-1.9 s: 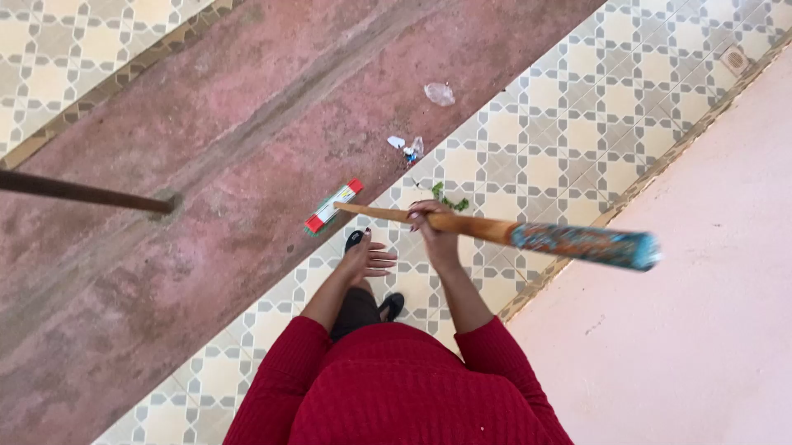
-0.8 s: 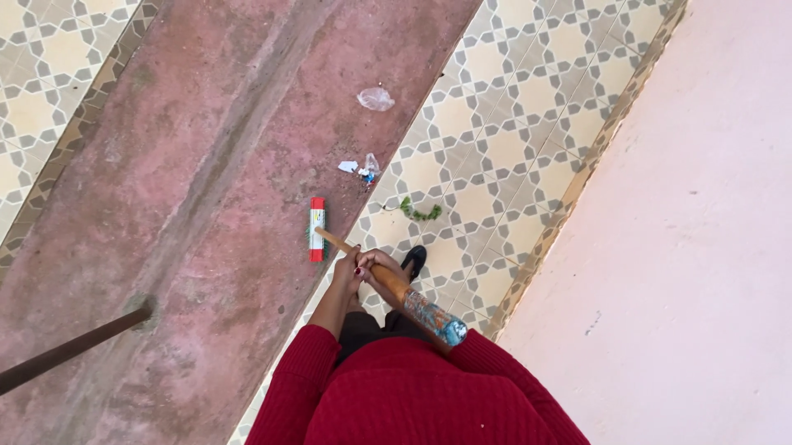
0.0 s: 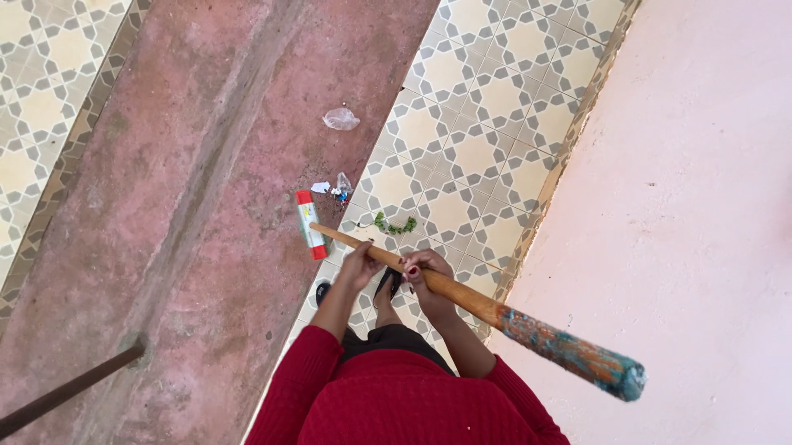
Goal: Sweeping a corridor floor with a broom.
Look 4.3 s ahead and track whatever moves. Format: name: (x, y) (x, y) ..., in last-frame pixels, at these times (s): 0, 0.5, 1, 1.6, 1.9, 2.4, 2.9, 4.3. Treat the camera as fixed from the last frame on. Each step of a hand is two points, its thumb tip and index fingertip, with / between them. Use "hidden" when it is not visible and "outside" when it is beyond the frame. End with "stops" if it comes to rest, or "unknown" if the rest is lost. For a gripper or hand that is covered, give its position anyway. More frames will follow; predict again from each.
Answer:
wooden-handled broom with red head: (398, 263) (413, 258) (418, 276) (407, 230) (400, 243) (396, 215) (406, 245) (380, 260)
green leafy sprigs: (394, 226) (394, 226) (427, 149) (431, 82) (447, 60) stops
left hand: (369, 239)/(376, 242) (403, 234)/(404, 246) (416, 251)/(411, 263) (418, 197)/(417, 205) (405, 210)/(404, 220) (401, 185)/(407, 198) (401, 239)/(430, 220) (377, 255)/(384, 249)
right hand: (408, 269)/(409, 267) (431, 277)/(427, 266) (444, 304)/(434, 301) (408, 242)/(407, 239) (412, 255)/(408, 250) (392, 219)/(395, 214) (411, 257)/(418, 254) (373, 271)/(370, 274)

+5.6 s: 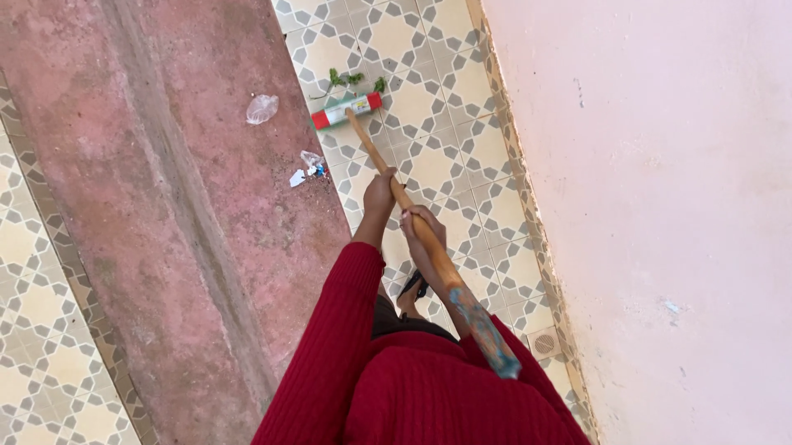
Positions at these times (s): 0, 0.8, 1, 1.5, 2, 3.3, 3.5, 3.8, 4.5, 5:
wooden-handled broom with red head: (406, 204) (418, 223) (428, 221) (459, 251) (444, 200) (506, 193) (509, 216) (485, 188) (446, 203) (415, 151)
green leafy sprigs: (348, 79) (348, 79) (348, 79) (348, 79) (348, 79) (348, 79) (348, 79) (348, 79) (348, 79) (314, 26)
left hand: (393, 179)/(397, 176) (414, 203)/(416, 194) (426, 204)/(420, 190) (451, 236)/(457, 227) (437, 171)/(440, 157) (480, 178)/(480, 163) (492, 205)/(497, 189) (465, 169)/(473, 154) (433, 192)/(441, 176) (411, 125)/(412, 118)
right hand: (402, 219)/(398, 221) (415, 238)/(416, 237) (430, 241)/(429, 239) (465, 264)/(464, 263) (447, 222)/(449, 218) (548, 200)/(546, 219) (541, 223)/(545, 237) (510, 201)/(512, 209) (458, 217)/(466, 222) (409, 177)/(418, 179)

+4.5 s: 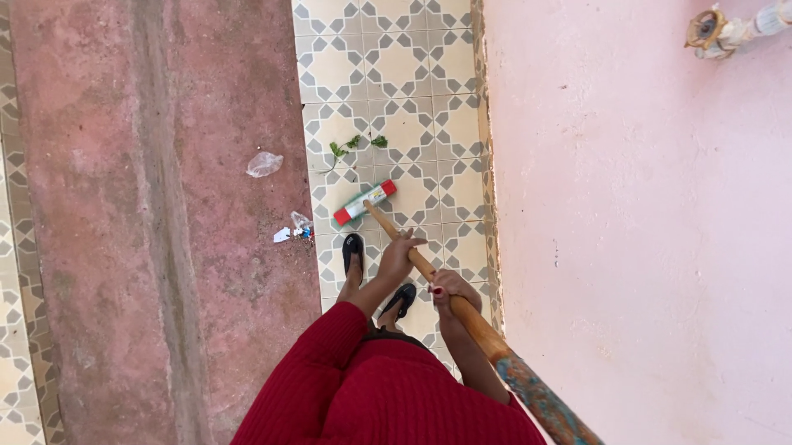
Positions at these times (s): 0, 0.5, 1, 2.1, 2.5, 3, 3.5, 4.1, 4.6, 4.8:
wooden-handled broom with red head: (426, 268) (409, 215) (376, 243) (365, 240) (407, 225) (409, 219) (415, 200) (415, 185) (426, 229) (422, 224)
green leafy sprigs: (350, 145) (356, 103) (342, 85) stops
left hand: (414, 253)/(425, 240) (409, 189)/(412, 183) (378, 231)/(385, 226) (359, 224)/(365, 208) (403, 202)/(398, 192) (410, 193)/(410, 190) (416, 186)/(408, 180) (412, 171)/(413, 166) (424, 213)/(422, 210) (406, 185)/(417, 192)
right hand: (437, 288)/(442, 294) (401, 241)/(409, 246) (355, 285)/(372, 278) (358, 266)/(364, 270) (406, 252)/(414, 256) (396, 242)/(407, 245) (416, 216)/(424, 221) (413, 203)/(419, 208) (431, 241)/(438, 252) (423, 242)/(430, 253)

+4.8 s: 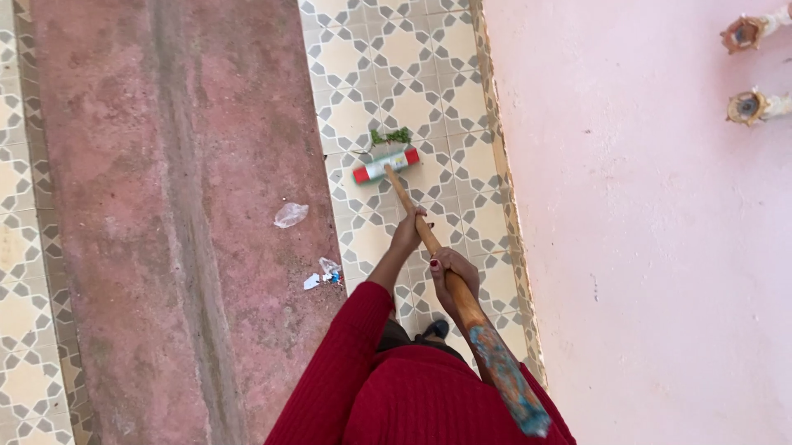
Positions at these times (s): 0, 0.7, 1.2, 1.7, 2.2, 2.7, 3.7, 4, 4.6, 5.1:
wooden-handled broom with red head: (431, 241) (468, 279) (471, 273) (426, 278) (464, 273) (420, 266) (439, 238) (498, 269) (454, 295) (464, 283)
green leafy sprigs: (390, 136) (390, 136) (412, 170) (432, 188) (432, 188) (432, 188) (434, 135) (457, 139) stops
left hand: (411, 205)/(423, 211) (453, 244)/(456, 249) (448, 229)/(453, 233) (413, 237)/(415, 243) (442, 238)/(446, 242) (411, 232)/(412, 236) (418, 199)/(424, 198) (443, 241)/(439, 195) (447, 268)/(460, 262) (450, 254)/(459, 249)
right hand: (434, 258)/(442, 269) (486, 304)/(489, 315) (488, 312)/(495, 319) (429, 308)/(441, 318) (481, 300)/(493, 311) (423, 290)/(432, 300) (451, 272)/(456, 278) (516, 305)/(513, 312) (468, 331)/(475, 339) (484, 329)/(491, 337)

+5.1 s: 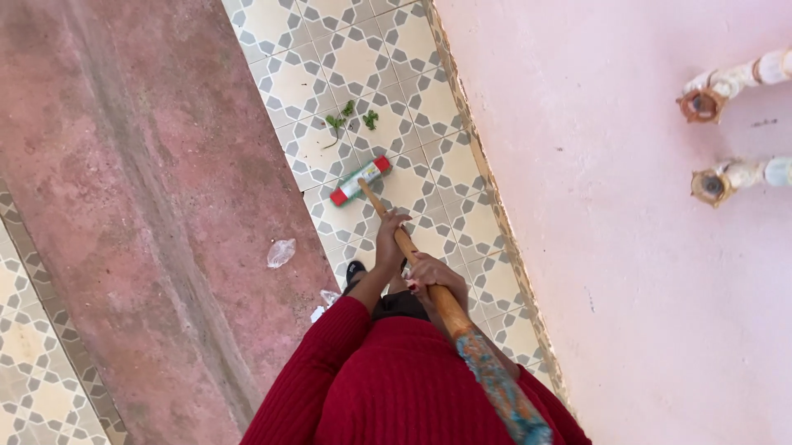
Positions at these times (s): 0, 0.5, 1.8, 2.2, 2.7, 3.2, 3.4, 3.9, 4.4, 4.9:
wooden-handled broom with red head: (407, 247) (468, 244) (414, 234) (410, 191) (447, 224) (431, 199) (426, 228) (407, 201) (405, 231) (407, 211)
green leafy sprigs: (344, 116) (375, 128) (355, 86) (359, 93) (354, 86) (324, 71) (333, 73) stops
left hand: (404, 227)/(412, 220) (448, 213)/(441, 209) (403, 215)/(407, 203) (383, 158)/(393, 151) (434, 211)/(442, 193) (413, 166)/(407, 159) (410, 201)/(410, 195) (398, 176)/(393, 165) (399, 210)/(405, 199) (399, 181)/(398, 175)
right hand: (410, 278)/(419, 285) (500, 276)/(501, 279) (420, 262)/(435, 266) (421, 218)/(426, 218) (462, 248)/(468, 253) (451, 226)/(459, 232) (438, 259)/(449, 264) (406, 229)/(414, 230) (405, 267)/(412, 272) (419, 236)/(422, 240)

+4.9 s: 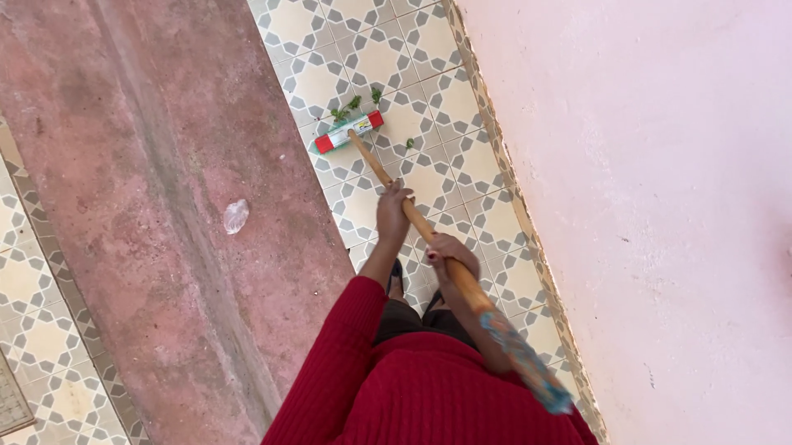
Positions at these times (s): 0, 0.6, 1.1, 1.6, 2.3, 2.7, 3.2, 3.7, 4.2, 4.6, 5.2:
wooden-handled broom with red head: (421, 225) (478, 248) (478, 211) (490, 193) (465, 155) (464, 143) (468, 201) (438, 199) (449, 230) (455, 178) (419, 208)
green leafy sprigs: (349, 108) (349, 108) (349, 108) (349, 108) (349, 108) (349, 108) (349, 108) (372, 85) (363, 77) stops
left hand: (412, 198)/(411, 192) (468, 236)/(478, 224) (464, 189)/(467, 179) (475, 190)/(483, 180) (455, 145)/(450, 144) (455, 133)/(447, 114) (453, 196)/(459, 184) (424, 179)/(428, 167) (440, 213)/(444, 202) (437, 167)/(441, 152) (410, 194)/(415, 185)
right hand: (432, 248)/(435, 252) (496, 268)/(505, 277) (498, 240)/(506, 243) (515, 201)/(524, 207) (478, 163)/(485, 167) (470, 156)/(480, 158) (486, 218)/(487, 210) (442, 218)/(442, 217) (446, 257)/(450, 255) (470, 186)/(469, 179) (416, 227)/(412, 223)

